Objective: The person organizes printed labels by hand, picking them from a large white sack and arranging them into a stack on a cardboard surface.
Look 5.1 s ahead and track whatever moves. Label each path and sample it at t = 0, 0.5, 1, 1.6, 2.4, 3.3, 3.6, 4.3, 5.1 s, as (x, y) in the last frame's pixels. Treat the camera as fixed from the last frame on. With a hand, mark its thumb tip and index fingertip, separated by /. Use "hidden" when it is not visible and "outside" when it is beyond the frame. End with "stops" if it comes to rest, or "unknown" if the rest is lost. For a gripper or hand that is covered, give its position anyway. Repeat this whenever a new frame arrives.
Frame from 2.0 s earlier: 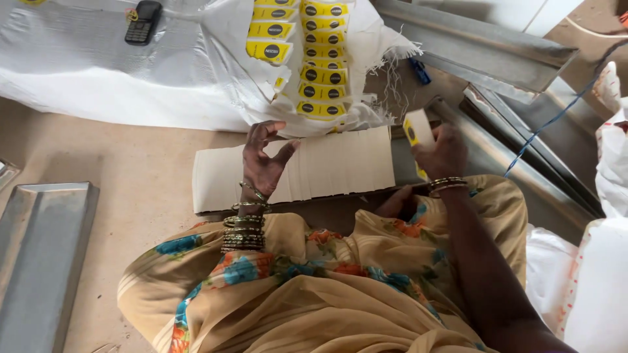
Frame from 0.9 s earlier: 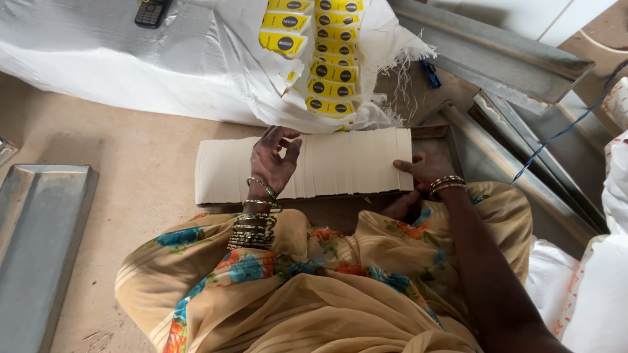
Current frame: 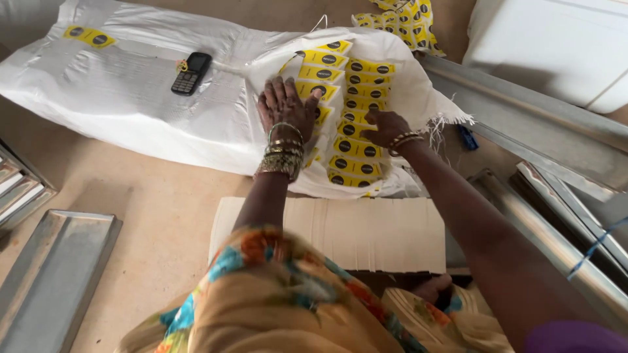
stack of yellow printed labels: hidden hidden hidden hidden (358, 132) (359, 137) (353, 144) (467, 123) (353, 266)
left hand: (315, 86)/(285, 76) (318, 97)/(289, 81) (315, 99)/(288, 84) (315, 100)/(288, 83) (309, 100)/(283, 84) (307, 96)/(281, 78) (304, 96)/(277, 80) (304, 97)/(280, 82) (329, 264)/(325, 255)
right hand: (363, 133)/(367, 118) (353, 132)/(360, 124) (341, 129)/(347, 133) (350, 114)/(356, 134) (348, 149)/(353, 139) (360, 140)/(362, 130) (358, 163)/(359, 149) (471, 126)/(469, 116) (349, 288)/(350, 267)

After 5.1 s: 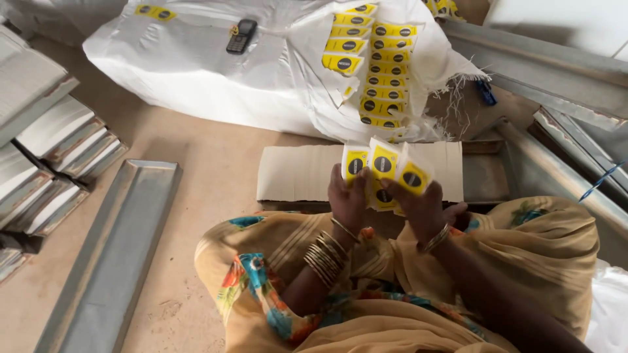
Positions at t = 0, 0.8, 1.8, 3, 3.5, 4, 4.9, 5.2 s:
stack of yellow printed labels: (386, 175) (438, 160) (396, 199) (389, 196) (391, 201) (380, 201) (385, 199) (388, 197)
left hand: (366, 172)/(362, 169) (349, 166)/(365, 151) (364, 193)/(369, 190) (364, 191)/(359, 186) (365, 190)/(369, 191) (345, 184)/(364, 185) (369, 188)/(368, 187) (361, 186)/(364, 185)
right hand: (383, 190)/(383, 177) (456, 160)/(447, 138) (403, 202)/(404, 188) (394, 206)/(399, 197) (389, 207)/(386, 194) (374, 209)/(376, 198) (394, 176)/(387, 175) (413, 167)/(398, 176)

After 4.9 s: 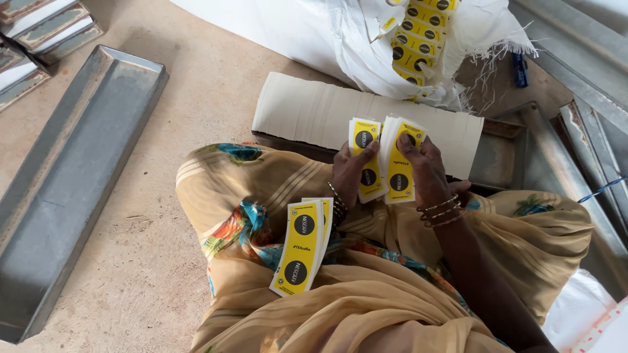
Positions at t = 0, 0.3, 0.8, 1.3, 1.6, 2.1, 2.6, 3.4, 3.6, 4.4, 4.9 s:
stack of yellow printed labels: (389, 159) (393, 157) (382, 160) (371, 149) (365, 146) (357, 139) (371, 151) (386, 127) (382, 120) stops
few loose yellow labels: (301, 246) (301, 246) (301, 246) (301, 246) (289, 213) (358, 141) hidden hidden hidden hidden hidden
left hand: (375, 143)/(372, 143) (367, 139)/(368, 140) (367, 153)/(366, 158) (374, 138)/(370, 146) (370, 138)/(362, 147) (362, 146)/(347, 136) (370, 137)/(364, 139) (364, 139)/(374, 104) (364, 147)/(367, 97) (370, 134)/(349, 80) (328, 96)/(302, 87)
right hand: (406, 135)/(396, 134) (430, 129)/(408, 137) (397, 131)/(391, 138) (349, 221)/(312, 194) (339, 208)/(330, 196) (358, 154)/(374, 149) (380, 152)/(368, 153) (383, 151)/(402, 91) (382, 148)/(403, 94) (414, 110)/(411, 94) (385, 142)/(403, 97)

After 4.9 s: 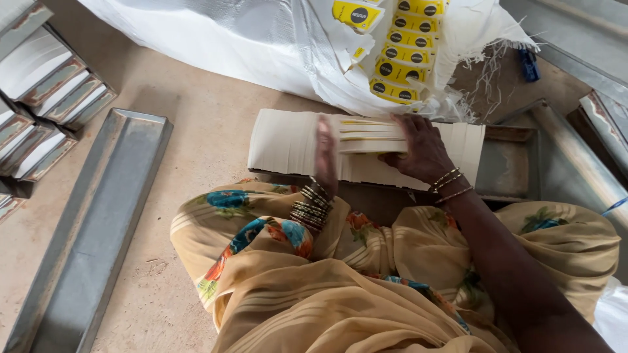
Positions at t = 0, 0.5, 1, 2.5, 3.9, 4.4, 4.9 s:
stack of yellow printed labels: (371, 136) (387, 137) (388, 139) (402, 128) (399, 129) (424, 121) (500, 150)
left hand: (317, 125)/(296, 116) (388, 170)/(360, 112) (361, 157)/(357, 126) (375, 147)/(363, 117) (385, 146)/(376, 115) (389, 143)/(379, 102) (374, 125)/(368, 104)
right hand: (382, 159)/(393, 113) (384, 161)/(398, 112) (394, 158)/(393, 117) (404, 152)/(411, 110) (404, 159)/(410, 124) (420, 153)/(438, 113) (487, 156)/(528, 144)

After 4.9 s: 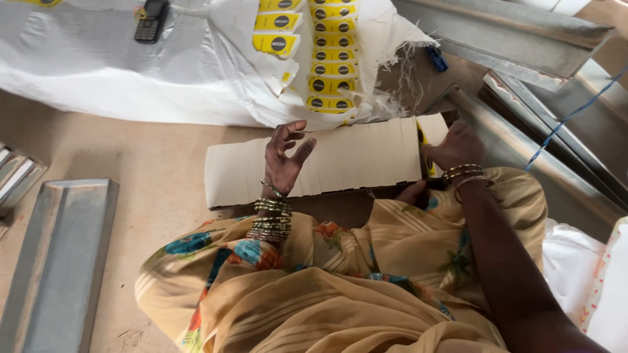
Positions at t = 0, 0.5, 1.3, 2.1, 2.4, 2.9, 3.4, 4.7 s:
stack of yellow printed labels: (432, 142) (432, 148) (428, 155) (428, 155) (428, 155) hidden hidden hidden
left hand: (314, 143)/(305, 124) (309, 141)/(301, 126) (314, 142)/(307, 129) (316, 146)/(310, 135) (313, 145)/(308, 135) (268, 7)/outside (282, 21)/(266, 4) (283, 28)/(264, 10)
right hand: (425, 149)/(455, 131) (422, 149)/(449, 142) (413, 121)/(419, 101) (402, 121)/(398, 114) (391, 127)/(393, 119) (385, 96)/(385, 90) (322, 87)/(323, 67) (319, 82)/(325, 75)

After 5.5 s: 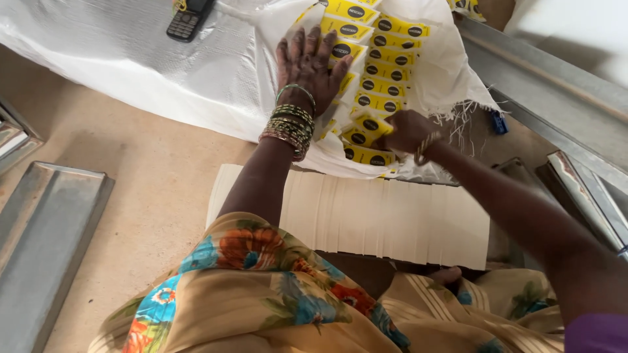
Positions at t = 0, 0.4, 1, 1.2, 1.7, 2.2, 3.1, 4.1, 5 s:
stack of yellow printed labels: (368, 131) (492, 81) (439, 236) (401, 243) (360, 243) (364, 247) (360, 219) (362, 213) (373, 211)
left hand: (348, 60)/(332, 31) (351, 60)/(333, 30) (348, 107)/(346, 86) (350, 229)/(348, 226) (350, 260)/(352, 244) (344, 259)/(351, 236) (343, 239)/(340, 218) (347, 223)/(340, 192) (349, 218)/(339, 201)
right hand: (373, 153)/(382, 134) (460, 97)/(466, 91) (435, 243)/(431, 231) (398, 251)/(394, 238) (362, 263)/(379, 244) (379, 253)/(390, 229) (363, 266)/(393, 207) (372, 229)/(387, 190) (389, 224)/(398, 186)

